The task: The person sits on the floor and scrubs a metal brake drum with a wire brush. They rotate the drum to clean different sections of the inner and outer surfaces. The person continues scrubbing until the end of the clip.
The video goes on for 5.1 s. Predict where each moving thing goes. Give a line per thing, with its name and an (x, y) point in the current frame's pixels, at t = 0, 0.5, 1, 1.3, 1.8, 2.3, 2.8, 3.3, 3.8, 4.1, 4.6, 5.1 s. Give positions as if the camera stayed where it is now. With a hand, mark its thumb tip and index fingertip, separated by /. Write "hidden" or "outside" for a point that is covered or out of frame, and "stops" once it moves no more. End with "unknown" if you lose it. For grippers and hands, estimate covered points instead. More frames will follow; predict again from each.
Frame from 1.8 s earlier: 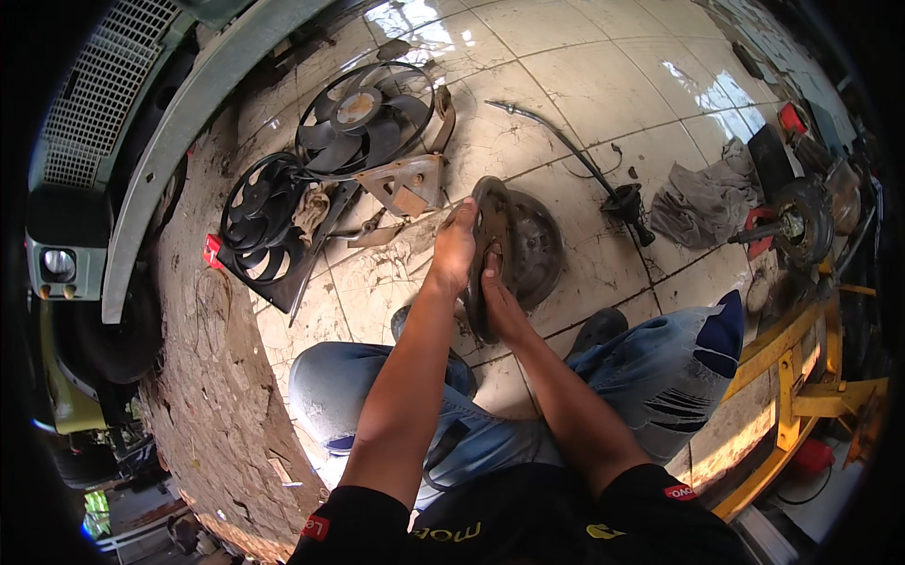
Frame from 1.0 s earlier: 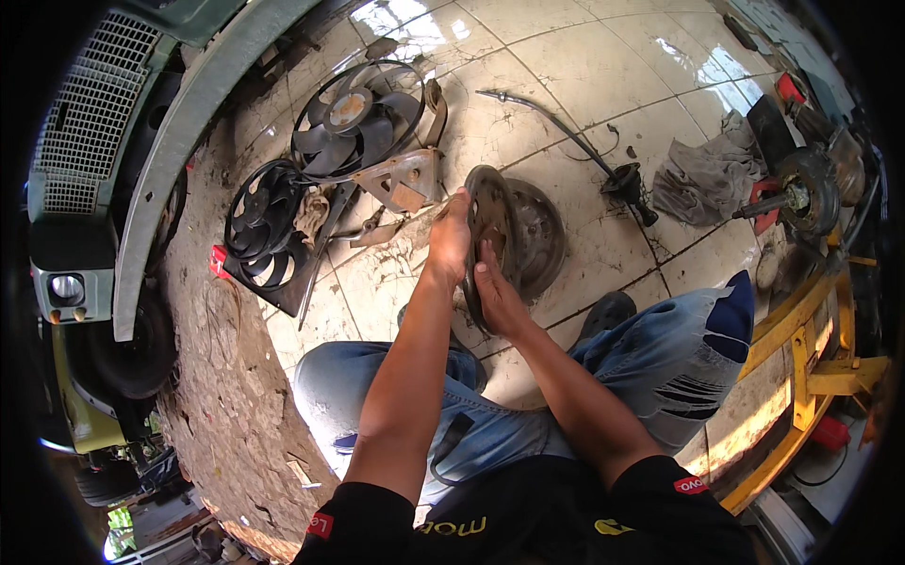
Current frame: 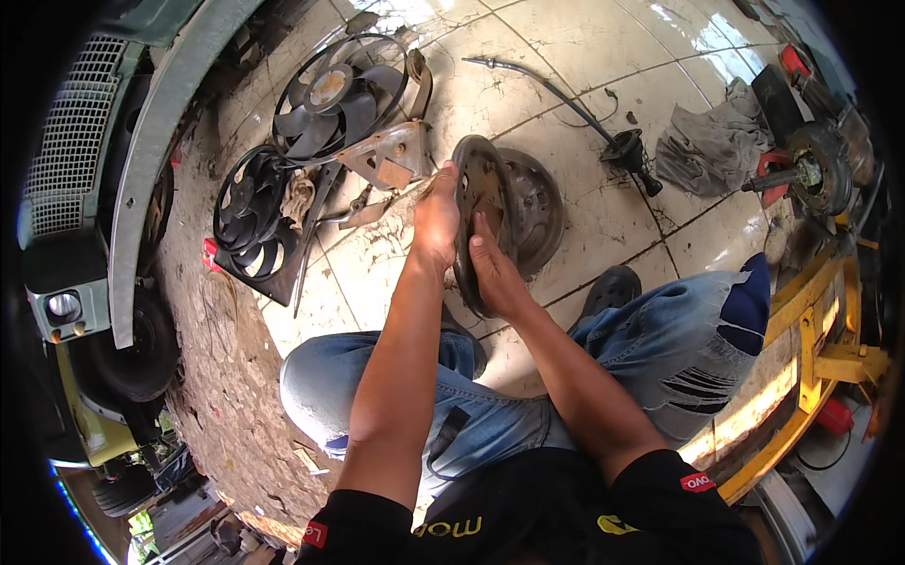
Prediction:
small brown abrasive scrubber: (488, 209) (488, 219) (548, 211) (503, 264) (505, 249) (505, 248) (507, 276) hidden hidden hidden hidden hidden
left hand: (443, 164)/(464, 171) (452, 162)/(470, 172) (460, 155)/(477, 167) (456, 156)/(470, 165) (458, 153)/(472, 164) (461, 155)/(473, 165) (465, 152)/(475, 159) (453, 155)/(466, 163) (463, 157)/(468, 164) (461, 154)/(472, 162) stops
right hand: (475, 236)/(475, 215) (477, 243)/(479, 222) (533, 243)/(534, 240) (497, 304)/(493, 267) (501, 301)/(497, 255) (498, 268)/(499, 258) (511, 271)/(501, 263) (514, 308)/(495, 263) (494, 290)/(500, 244) (492, 290)/(498, 241) (491, 288)/(494, 242) (493, 282)/(493, 233)

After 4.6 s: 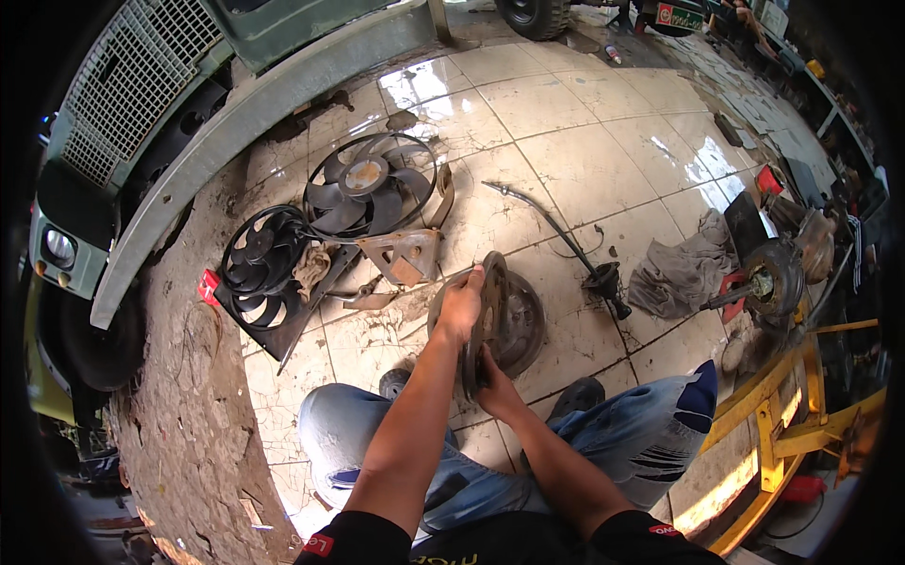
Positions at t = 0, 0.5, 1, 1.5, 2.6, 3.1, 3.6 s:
small brown abrasive scrubber: hidden hidden hidden hidden hidden (488, 351) (506, 395)
left hand: (477, 267)/(482, 276) (475, 266)/(478, 276) (475, 266)/(480, 275) (498, 271)/(504, 280) (482, 278)/(483, 285) stops
right hand: (477, 384)/(485, 346) (480, 379)/(486, 339) (485, 382)/(484, 339) (492, 389)/(486, 342) (475, 381)/(478, 356) (488, 355)/(491, 348) (524, 363)/(529, 357)

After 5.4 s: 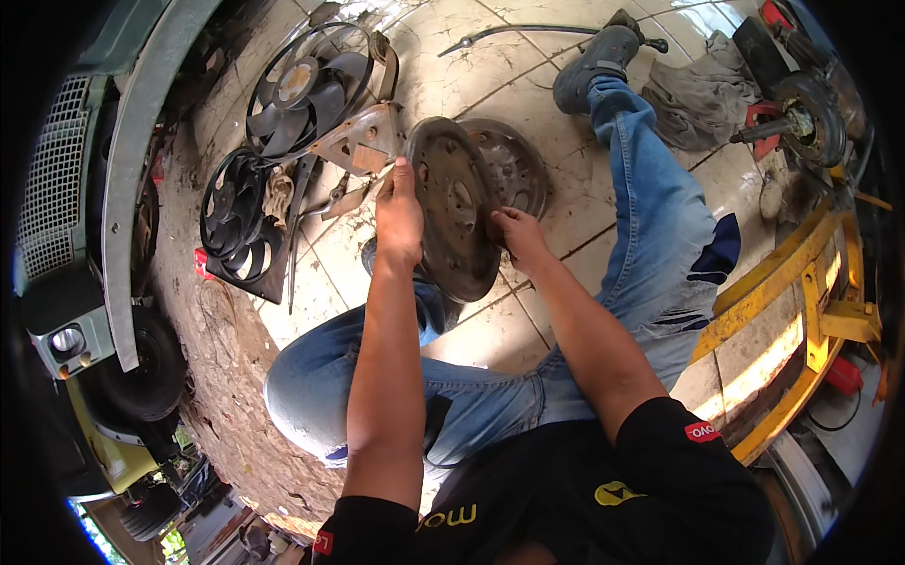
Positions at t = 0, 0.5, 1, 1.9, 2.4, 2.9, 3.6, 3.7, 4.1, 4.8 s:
left hand: (397, 156)/(422, 162) (398, 160)/(422, 165) (401, 154)/(420, 158) (404, 151)/(430, 157) (409, 153)/(434, 159) (414, 154)/(433, 161) (422, 145)/(441, 151) (421, 144)/(442, 151) (416, 152)/(437, 158) (411, 152)/(433, 158)
right hand: (490, 212)/(491, 209) (473, 206)/(484, 201) (468, 206)/(484, 200) (468, 208)/(482, 200) (472, 208)/(483, 203) (475, 205)/(485, 201) (476, 203)/(488, 199) (475, 203)/(486, 199) (474, 209)/(486, 203) (472, 210)/(484, 206)

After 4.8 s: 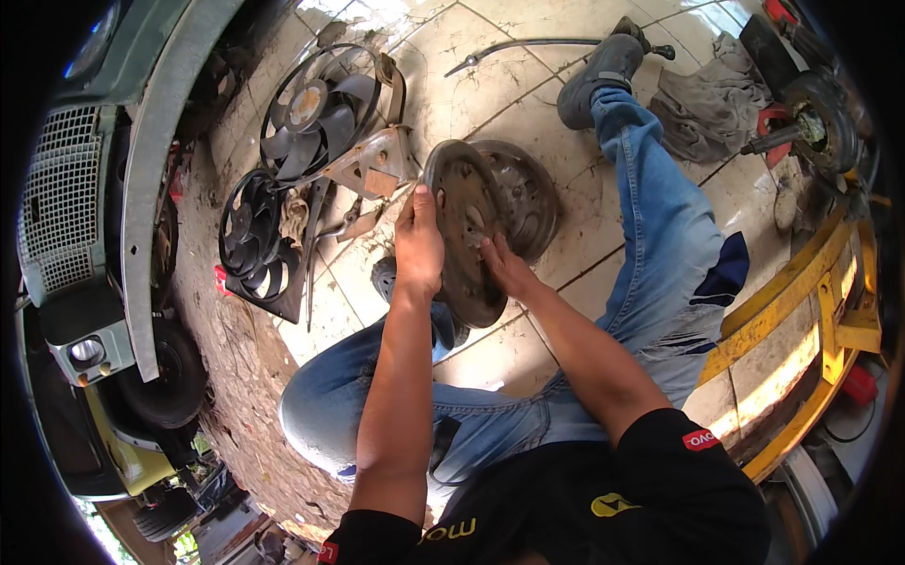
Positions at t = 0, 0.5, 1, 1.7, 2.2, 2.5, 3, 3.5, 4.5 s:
left hand: (420, 185)/(444, 188) (441, 178)/(460, 184) (419, 180)/(447, 183) stops
right hand: (485, 237)/(499, 231) (488, 233)/(503, 230) (483, 237)/(499, 230) (483, 237)/(498, 227) (493, 231)/(496, 222) (497, 229)/(499, 222) (484, 232)/(498, 223) (485, 232)/(500, 222) (501, 227)/(501, 222)

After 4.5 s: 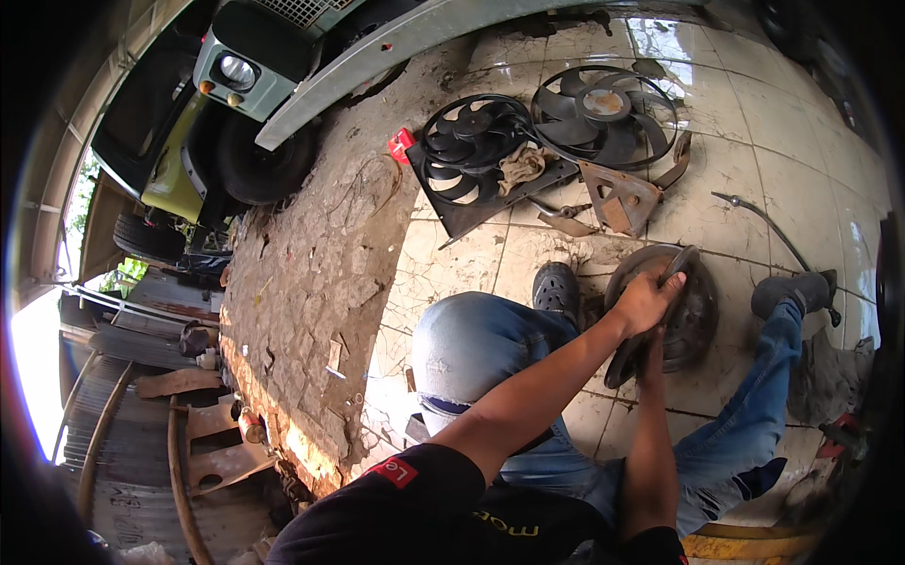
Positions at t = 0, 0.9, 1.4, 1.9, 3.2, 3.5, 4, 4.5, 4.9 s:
round metal brake plate: (653, 316) (671, 318) stops

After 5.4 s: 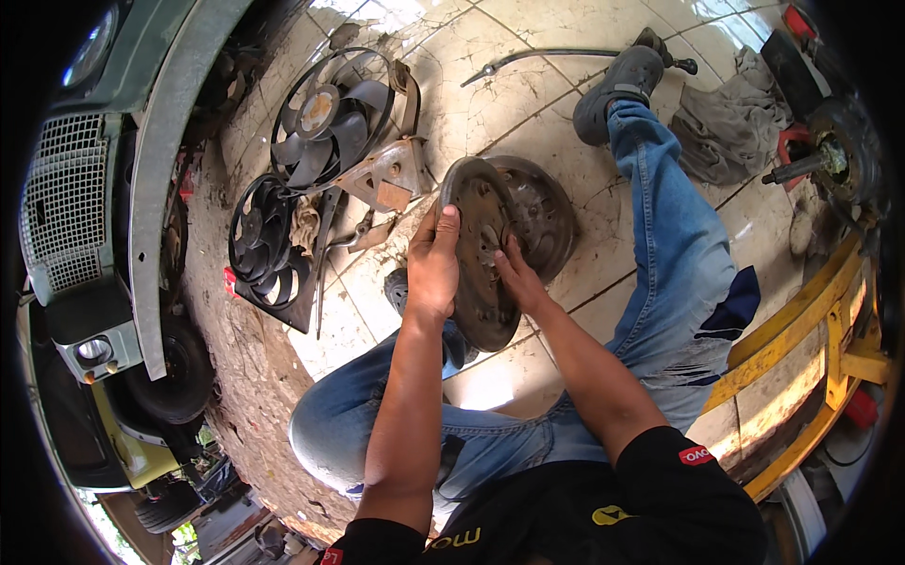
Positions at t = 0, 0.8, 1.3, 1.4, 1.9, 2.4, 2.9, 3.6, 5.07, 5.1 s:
small brown abrasive scrubber: hidden hidden hidden hidden hidden (523, 251) (521, 249) (501, 274) hidden hidden
left hand: (448, 206)/(457, 203) (440, 208)/(455, 205) (429, 212)/(445, 210) (431, 212)/(445, 209) (435, 211)/(449, 209) (434, 209)/(447, 207) (431, 211)/(449, 211) (425, 211)/(442, 210) (407, 218)/(448, 214) (412, 217)/(452, 214)

